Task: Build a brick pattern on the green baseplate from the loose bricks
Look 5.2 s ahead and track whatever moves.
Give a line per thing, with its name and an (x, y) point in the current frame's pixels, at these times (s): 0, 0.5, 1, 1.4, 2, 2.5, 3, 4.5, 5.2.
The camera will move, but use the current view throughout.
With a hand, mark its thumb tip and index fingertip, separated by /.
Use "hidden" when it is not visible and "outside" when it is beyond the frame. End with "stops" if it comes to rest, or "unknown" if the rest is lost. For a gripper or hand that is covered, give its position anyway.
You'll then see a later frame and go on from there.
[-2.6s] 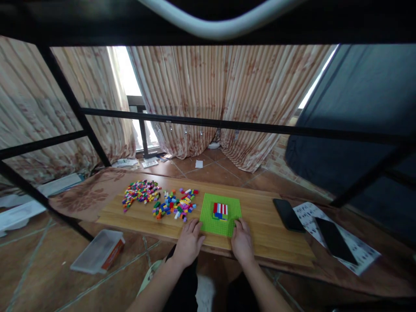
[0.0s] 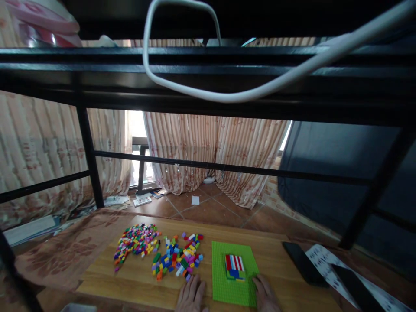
pile of larger multicolored bricks: (177, 256) (177, 256) (177, 256) (182, 256) (183, 256) (185, 261) (184, 256) stops
orange square brick: hidden hidden hidden hidden hidden hidden hidden (165, 271) (189, 289)
right hand: (258, 294)/(252, 281) (261, 297)/(256, 287) (241, 275)/(238, 267) (199, 234)/(201, 231) (192, 230)/(186, 231) (183, 231)/(180, 241) (203, 252)/(198, 252) (203, 293)/(197, 290) (195, 303)/(192, 281)

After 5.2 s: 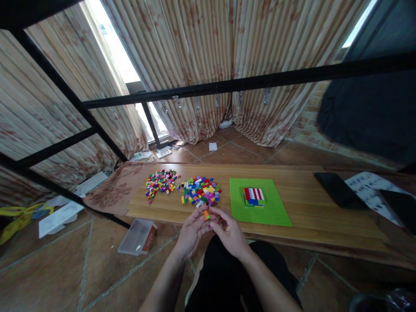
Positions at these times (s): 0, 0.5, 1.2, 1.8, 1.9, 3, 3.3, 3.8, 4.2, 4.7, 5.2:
orange square brick: (206, 214) (215, 219) (214, 216) (214, 213) (213, 212) (205, 206) stops
small yellow-green brick: (207, 218) (215, 223) (215, 218) (214, 215) (213, 214) (217, 203) (218, 204) (219, 203) (232, 202) (248, 199) (264, 197)
left hand: (207, 217)/(208, 208) (215, 219)/(216, 213) (217, 214)/(217, 216) (216, 212)/(214, 214) (215, 210)/(213, 212) (204, 207)/(205, 203) (205, 209)/(206, 200) (203, 211)/(202, 202) (232, 206)/(232, 205) (247, 199)/(244, 198) (251, 198)/(248, 198)
right hand: (212, 223)/(208, 209) (215, 224)/(211, 217) (212, 222)/(210, 214) (212, 218)/(211, 212) (211, 217)/(211, 211) (216, 205)/(216, 202) (216, 205)/(216, 203) (217, 204)/(216, 201) (231, 209)/(225, 202) (275, 198)/(271, 195) (267, 197)/(263, 194)

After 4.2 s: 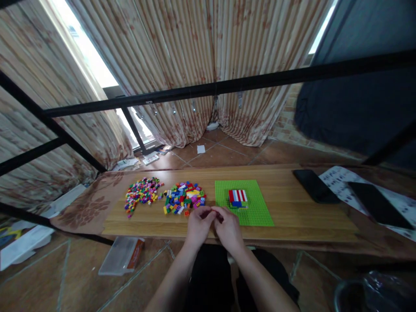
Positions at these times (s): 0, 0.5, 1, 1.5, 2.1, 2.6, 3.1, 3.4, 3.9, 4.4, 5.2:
small yellow-green brick: (216, 208) (232, 204) (248, 200) (242, 202) (242, 203) hidden hidden hidden hidden hidden hidden
left hand: (215, 213)/(215, 212) (230, 204)/(227, 203) (235, 203)/(231, 203) (232, 201)/(228, 199) (232, 201)/(228, 200) (217, 208)/(217, 207) (184, 221)/(184, 215) (164, 217)/(162, 211) (169, 213)/(169, 206) (169, 211)/(166, 203) (169, 200)/(169, 199)
right hand: (215, 216)/(208, 210) (257, 201)/(253, 197) (250, 200)/(247, 196) (245, 202)/(242, 198) (245, 203)/(242, 199) (251, 204)/(247, 201) (222, 214)/(225, 198) (221, 214)/(225, 198) (220, 214)/(225, 199) (219, 212)/(224, 199) (229, 205)/(230, 198)

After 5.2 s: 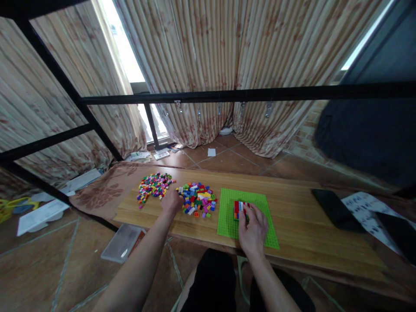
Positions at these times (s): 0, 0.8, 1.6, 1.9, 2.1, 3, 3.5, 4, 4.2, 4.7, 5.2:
dark green brick: hidden (230, 199) (237, 200) (236, 201) (236, 201) (241, 201) (240, 201) stops
left hand: (180, 198)/(179, 196) (229, 203)/(233, 198) (236, 201)/(241, 198) (237, 201)/(241, 199) (236, 202)/(241, 199) (237, 202)/(242, 203) (237, 203)/(242, 204) (237, 200)/(238, 201) (234, 200)/(238, 201) stops
right hand: (242, 213)/(243, 206) (262, 209)/(256, 205) (260, 207)/(252, 206) (258, 208)/(250, 206) (258, 208)/(250, 206) (248, 207)/(245, 201) (242, 208)/(241, 200) (241, 209)/(241, 201) (241, 209)/(242, 201) (241, 210)/(243, 200) (239, 212)/(240, 202)

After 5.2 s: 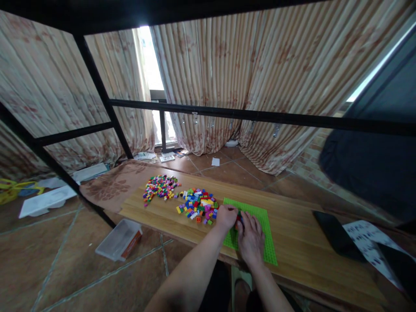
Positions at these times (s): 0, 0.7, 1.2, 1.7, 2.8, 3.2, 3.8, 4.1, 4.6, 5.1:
blue rectangular brick: hidden hidden hidden hidden (253, 222) (258, 223) (250, 215) stops
left hand: (236, 211)/(240, 212) (189, 213)/(188, 207) (193, 196)/(189, 193) (193, 196)/(190, 195) (247, 227)/(249, 214) (235, 217)/(234, 207) (240, 209)/(244, 205) (243, 211)/(247, 207) (247, 212)/(248, 207) (247, 212)/(248, 208)
right hand: (240, 223)/(242, 213) (241, 222)/(245, 214) (259, 220)/(256, 216) (265, 220)/(257, 217) (250, 224)/(249, 217) (262, 219)/(258, 215) (251, 218)/(249, 207) (251, 217)/(249, 207) (251, 218)/(251, 206) (254, 214)/(253, 208)

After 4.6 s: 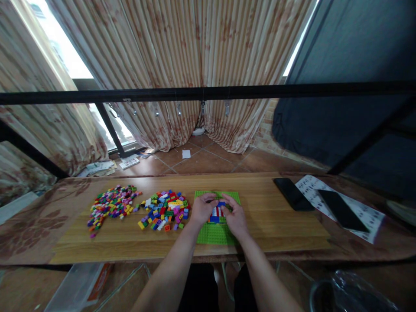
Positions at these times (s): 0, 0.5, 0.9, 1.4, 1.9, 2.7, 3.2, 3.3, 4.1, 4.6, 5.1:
left hand: (218, 203)/(218, 197) (218, 203)/(218, 197) (218, 202)/(218, 196) (217, 202)/(219, 197) (216, 203)/(218, 196) (194, 245)/(195, 230) (189, 250)/(194, 235) (189, 250)/(193, 234) (185, 244)/(191, 234) (183, 244)/(188, 236) (133, 233)/(143, 226)
right hand: (222, 207)/(221, 195) (224, 202)/(223, 196) (224, 202)/(222, 198) (224, 202)/(221, 198) (224, 201)/(221, 197) (212, 219)/(215, 203) (213, 220)/(207, 209) (214, 220)/(207, 209) (214, 222)/(227, 197) (213, 223)/(225, 197) (198, 222)/(197, 212)

